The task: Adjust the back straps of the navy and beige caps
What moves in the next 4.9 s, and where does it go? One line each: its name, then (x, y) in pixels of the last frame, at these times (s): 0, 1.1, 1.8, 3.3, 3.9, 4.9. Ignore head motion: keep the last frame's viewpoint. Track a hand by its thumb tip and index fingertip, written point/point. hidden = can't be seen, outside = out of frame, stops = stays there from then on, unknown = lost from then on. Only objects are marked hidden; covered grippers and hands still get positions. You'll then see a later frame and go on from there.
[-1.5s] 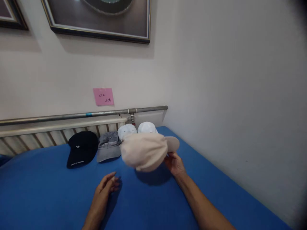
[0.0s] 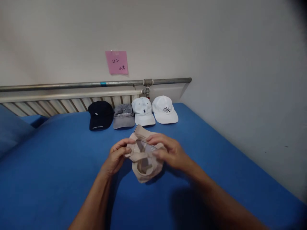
beige cap: (146, 155) (150, 149) (149, 148) (147, 150) (148, 154) (150, 154)
left hand: (131, 149)/(134, 142) (143, 156)/(146, 152) (145, 157)/(146, 160) (143, 158)/(146, 151) (137, 152)/(141, 151) (122, 143)/(127, 136)
right hand: (153, 151)/(148, 145) (152, 153)/(150, 149) (152, 155)/(148, 155) (148, 156)/(146, 158) (157, 157)/(157, 150) (164, 139)/(165, 138)

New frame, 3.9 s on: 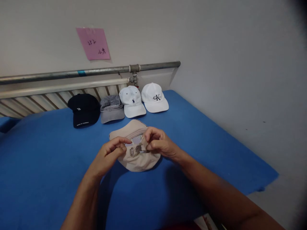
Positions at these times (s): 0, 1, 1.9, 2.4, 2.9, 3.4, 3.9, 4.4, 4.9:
beige cap: (137, 147) (140, 146) outside hidden hidden outside stops
navy cap: (84, 110) (84, 110) (84, 110) (84, 110) (84, 110) (84, 110) (82, 109) (80, 109) (138, 130)
left hand: (126, 146)/(131, 143) (109, 138)/(114, 130) (31, 189)/(32, 188) outside outside (38, 170)/(35, 168) (77, 121)/(80, 120) (80, 133)/(76, 131) (110, 138)/(109, 133)
right hand: (147, 148)/(148, 141) (154, 128)/(155, 127) (160, 123)/(160, 119) unknown

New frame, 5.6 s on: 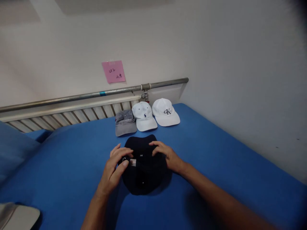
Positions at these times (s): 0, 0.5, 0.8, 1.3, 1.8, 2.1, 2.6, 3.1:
navy cap: (143, 165) (144, 164) (147, 159) (148, 156) (149, 158) (149, 158) (148, 160) (148, 165)
left hand: (126, 159)/(131, 149) (127, 167)/(128, 166) (137, 168)/(137, 170) (144, 170)/(147, 169) (142, 171)/(147, 168) (141, 174)/(145, 159) (141, 178)/(148, 159) (144, 173)/(147, 170)
right hand: (156, 158)/(154, 158) (167, 144)/(161, 142) (153, 170)/(146, 169) (151, 168)/(146, 165) (155, 163)/(150, 164) (150, 171)/(144, 172) (149, 172)/(145, 174) (156, 160)/(151, 158)

